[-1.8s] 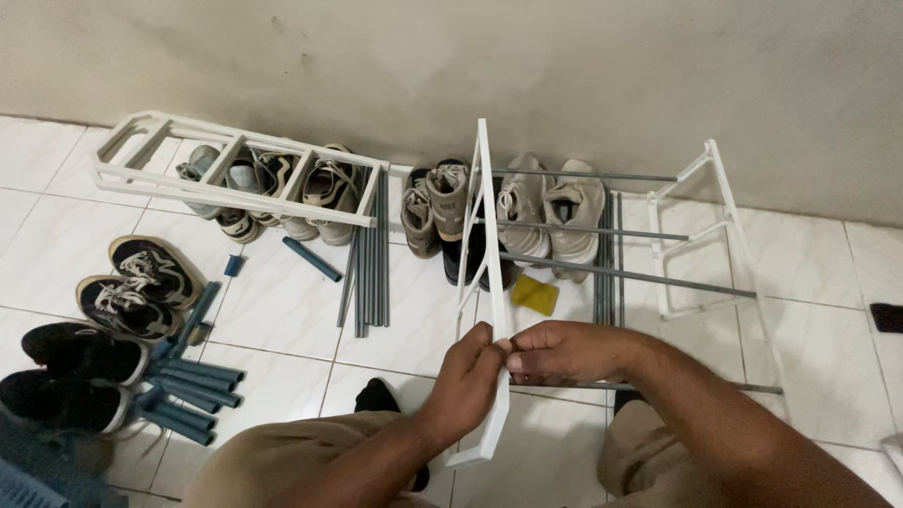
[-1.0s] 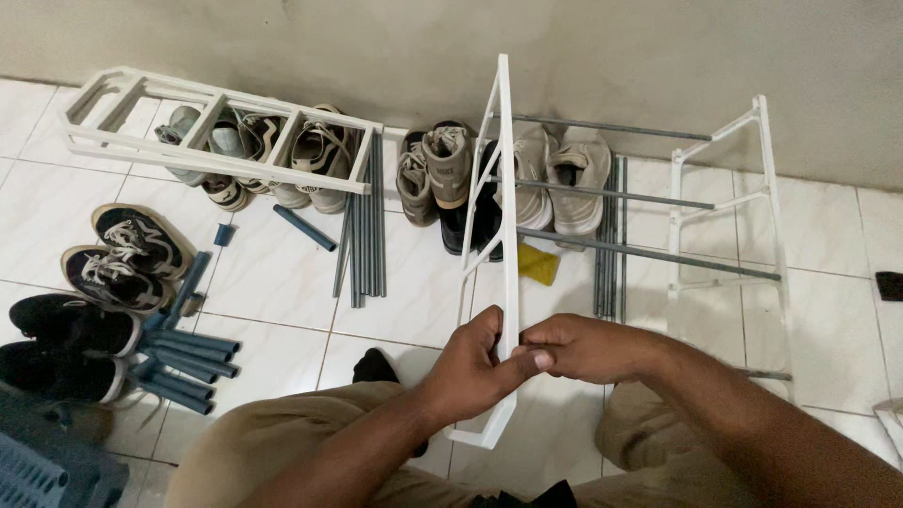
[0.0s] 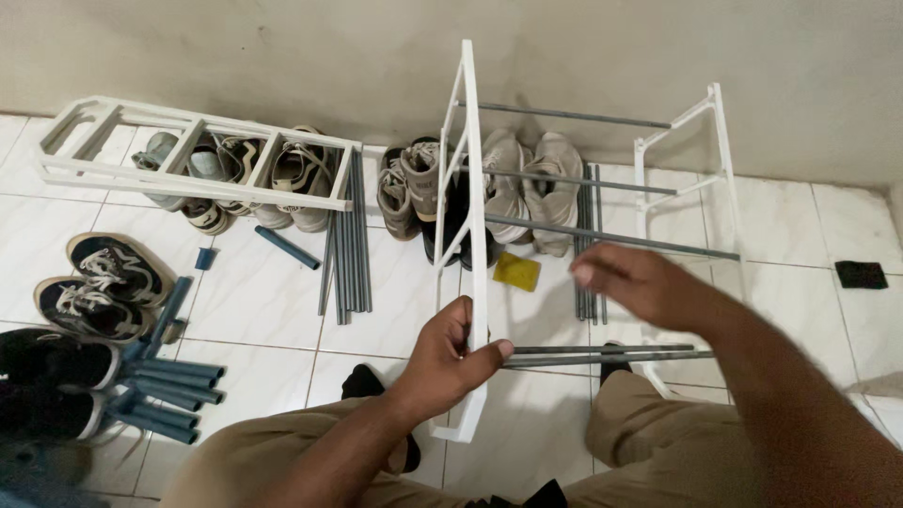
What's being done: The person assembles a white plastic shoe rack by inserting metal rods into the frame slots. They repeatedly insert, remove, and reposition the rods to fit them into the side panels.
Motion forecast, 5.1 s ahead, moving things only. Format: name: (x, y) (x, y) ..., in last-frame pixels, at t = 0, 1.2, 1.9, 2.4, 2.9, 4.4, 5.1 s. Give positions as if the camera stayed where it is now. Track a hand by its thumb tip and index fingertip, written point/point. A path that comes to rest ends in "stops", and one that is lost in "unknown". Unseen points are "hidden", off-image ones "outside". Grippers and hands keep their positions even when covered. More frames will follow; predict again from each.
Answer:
white plastic side panel: (466, 240) (435, 198) (437, 217) (451, 187) (576, 187) (552, 170) (459, 152)
white rack panel with gray rods: (691, 240) (793, 163) (798, 162) (796, 214) (809, 288) (724, 240) (728, 191)
gray metal rod: (611, 237) (623, 173) (622, 194) (617, 257) (641, 328) (594, 308) (524, 345)
left hand: (507, 347)/(497, 331) (429, 268)/(437, 275) (423, 233)/(438, 239) (437, 236)/(448, 265) (509, 293)/(516, 316) (520, 319)/(510, 320) (461, 290)/(462, 299)
right hand: (582, 272)/(574, 274) (818, 189)/(801, 198) (829, 190)/(803, 204) (776, 213)/(841, 196) (527, 298)/(520, 295) (515, 317)/(512, 309) (553, 327)/(550, 275)

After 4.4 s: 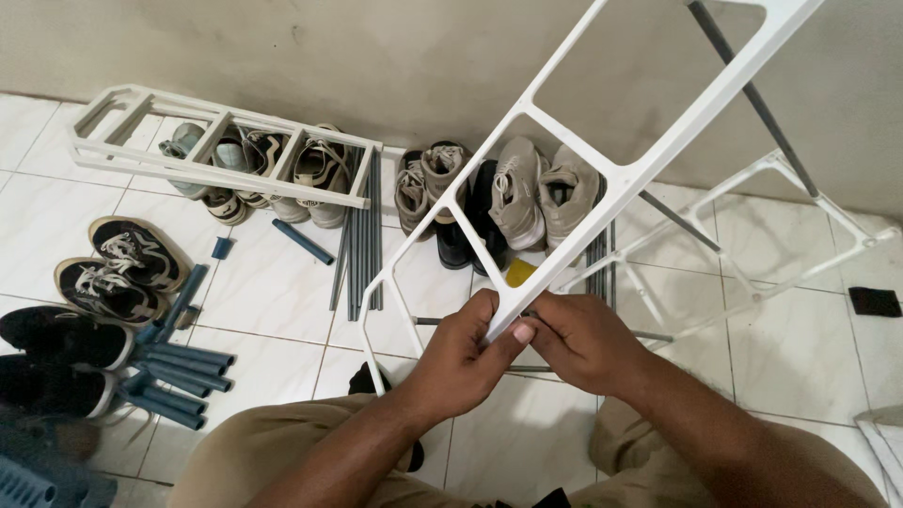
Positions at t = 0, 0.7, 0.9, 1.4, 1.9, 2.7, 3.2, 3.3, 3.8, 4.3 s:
white plastic side panel: (564, 183) (487, 162) (473, 154) (386, 164) (361, 179) (400, 181) (374, 198) (378, 213) (444, 305) (530, 453)
white rack panel with gray rods: (734, 261) (740, 212) (770, 202) (754, 157) (789, 139) (803, 158) (786, 143) (777, 134) (634, 118) (546, 218)
gray metal rod: (600, 322) (528, 356) (562, 341) (552, 290) (569, 259) (600, 215) (583, 245) (579, 252) (568, 288) (567, 346)
left hand: (525, 329)/(515, 330) (468, 297)/(469, 306) (446, 280)/(440, 298) (377, 246)/(387, 267) (353, 222)/(375, 246) (390, 219)/(399, 238) (403, 237)/(384, 250) (406, 240)/(371, 254) (445, 289)/(417, 298) (516, 298)/(501, 254)
right hand: (520, 327)/(518, 319) (557, 339)/(558, 287) (703, 208)/(708, 223) (714, 227)/(720, 229) (766, 204)/(768, 204) (818, 184)/(837, 191) (794, 189)/(823, 190) (785, 196)/(817, 191) (690, 222)/(727, 199) (579, 287)/(589, 249)

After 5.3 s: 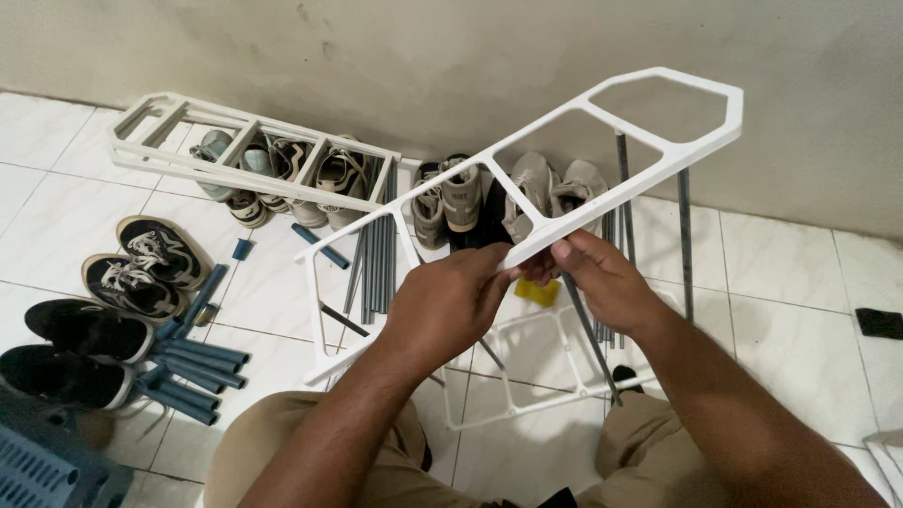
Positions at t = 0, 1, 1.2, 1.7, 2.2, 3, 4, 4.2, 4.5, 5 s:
white rack panel with gray rods: (515, 205) (488, 225) (495, 229) (474, 214) (451, 215) stops
gray metal rod: (588, 332) (584, 343) (587, 352) (574, 324) (558, 321) (556, 313) (570, 293) (553, 299) (581, 342) (563, 315)
left hand: (514, 274)/(511, 261) (512, 267)/(519, 223) (512, 277)/(523, 234) (503, 261)/(510, 221) (486, 248)/(499, 214) (481, 245)/(489, 207) (479, 232)/(480, 203) (474, 230)/(474, 200) (478, 242)/(487, 213) (473, 237)/(475, 202)
right hand: (560, 244)/(528, 253) (528, 257)/(510, 269) (541, 260)/(520, 285) (519, 259)/(503, 261) (502, 245)/(495, 259) (504, 236)/(494, 252) (513, 245)/(532, 252) (505, 246)/(519, 264) (523, 244)/(538, 282) (510, 245)/(517, 274)

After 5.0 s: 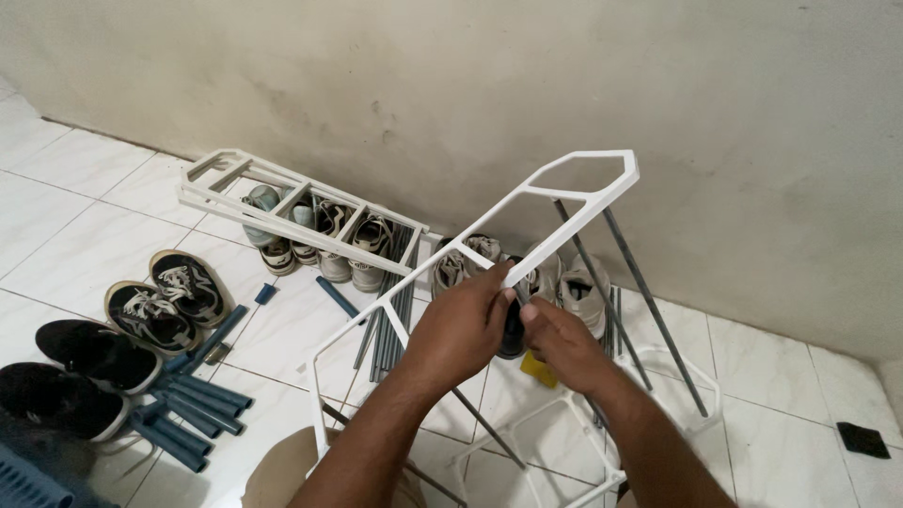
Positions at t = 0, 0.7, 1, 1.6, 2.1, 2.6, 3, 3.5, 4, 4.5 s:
white rack panel with gray rods: (483, 271) (481, 269) (482, 265) (477, 262) (497, 261) (497, 259) (493, 253) (489, 263) stops
gray metal rod: (571, 374) (569, 372) (573, 367) (571, 372) (581, 405) (574, 401) (573, 382) (570, 401) (574, 396) (570, 386)
right hand: (530, 305)/(532, 333) (533, 307)/(533, 338) (525, 306)/(534, 317) (523, 309)/(527, 317) (542, 295)/(528, 327) (541, 292)/(538, 326) (521, 298)/(517, 293) (533, 291)/(529, 325) (532, 301)/(520, 322) (518, 302)/(508, 308)

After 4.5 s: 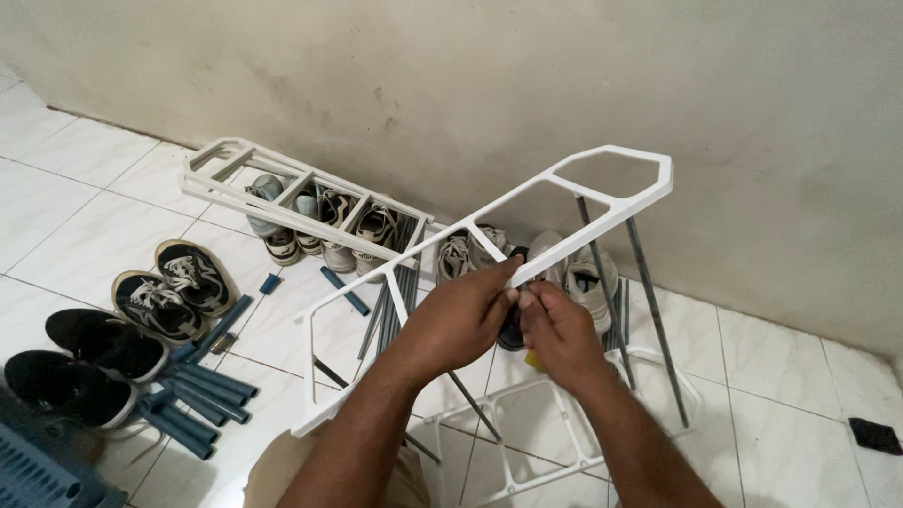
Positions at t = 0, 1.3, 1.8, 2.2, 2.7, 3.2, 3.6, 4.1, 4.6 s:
gray metal rod: (576, 381) (569, 382) (573, 404) (573, 388) (569, 393) (570, 405) (572, 395) stops
left hand: (513, 293)/(521, 255) (509, 291)/(520, 257) (513, 301)/(525, 265) (516, 297)/(527, 262) (513, 300)/(524, 263) (515, 317)/(529, 274) (513, 301)/(518, 263) (506, 300)/(513, 260) (508, 300)/(512, 259)
right hand: (523, 295)/(513, 301) (530, 292)/(512, 300) (536, 296)/(536, 325) (525, 303)/(514, 302) (528, 304)/(512, 312) (548, 317)/(524, 318) (593, 285)/(530, 316) (626, 317)/(533, 322) (564, 346)/(529, 370)

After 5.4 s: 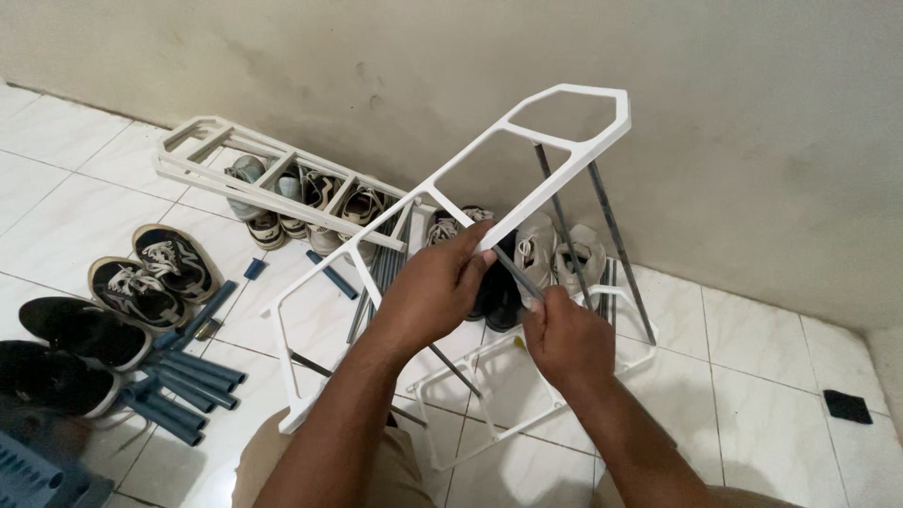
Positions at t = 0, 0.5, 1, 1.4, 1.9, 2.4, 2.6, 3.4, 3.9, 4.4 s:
white rack panel with gray rods: (459, 219) (462, 214) (445, 207) (447, 212) (446, 216) (436, 216) (430, 219) (440, 228) (445, 225) (446, 224)
gray metal rod: (560, 322) (551, 359) (548, 352) (550, 341) (544, 325) (529, 309) (520, 303) (525, 334) (533, 328) (530, 329)
left hand: (492, 252)/(496, 221) (480, 248)/(486, 215) (468, 246)/(481, 210) (467, 247)/(479, 211) (470, 249)/(477, 212) (464, 247)/(461, 209) (458, 252)/(458, 221) (465, 264)/(455, 240) stops
right hand: (532, 303)/(544, 306) (526, 293)/(534, 326) (532, 294)/(515, 329) (536, 294)/(508, 315) (518, 292)/(516, 322) (504, 291)/(509, 302) (508, 288)/(496, 301) (479, 267)/(469, 265) stops

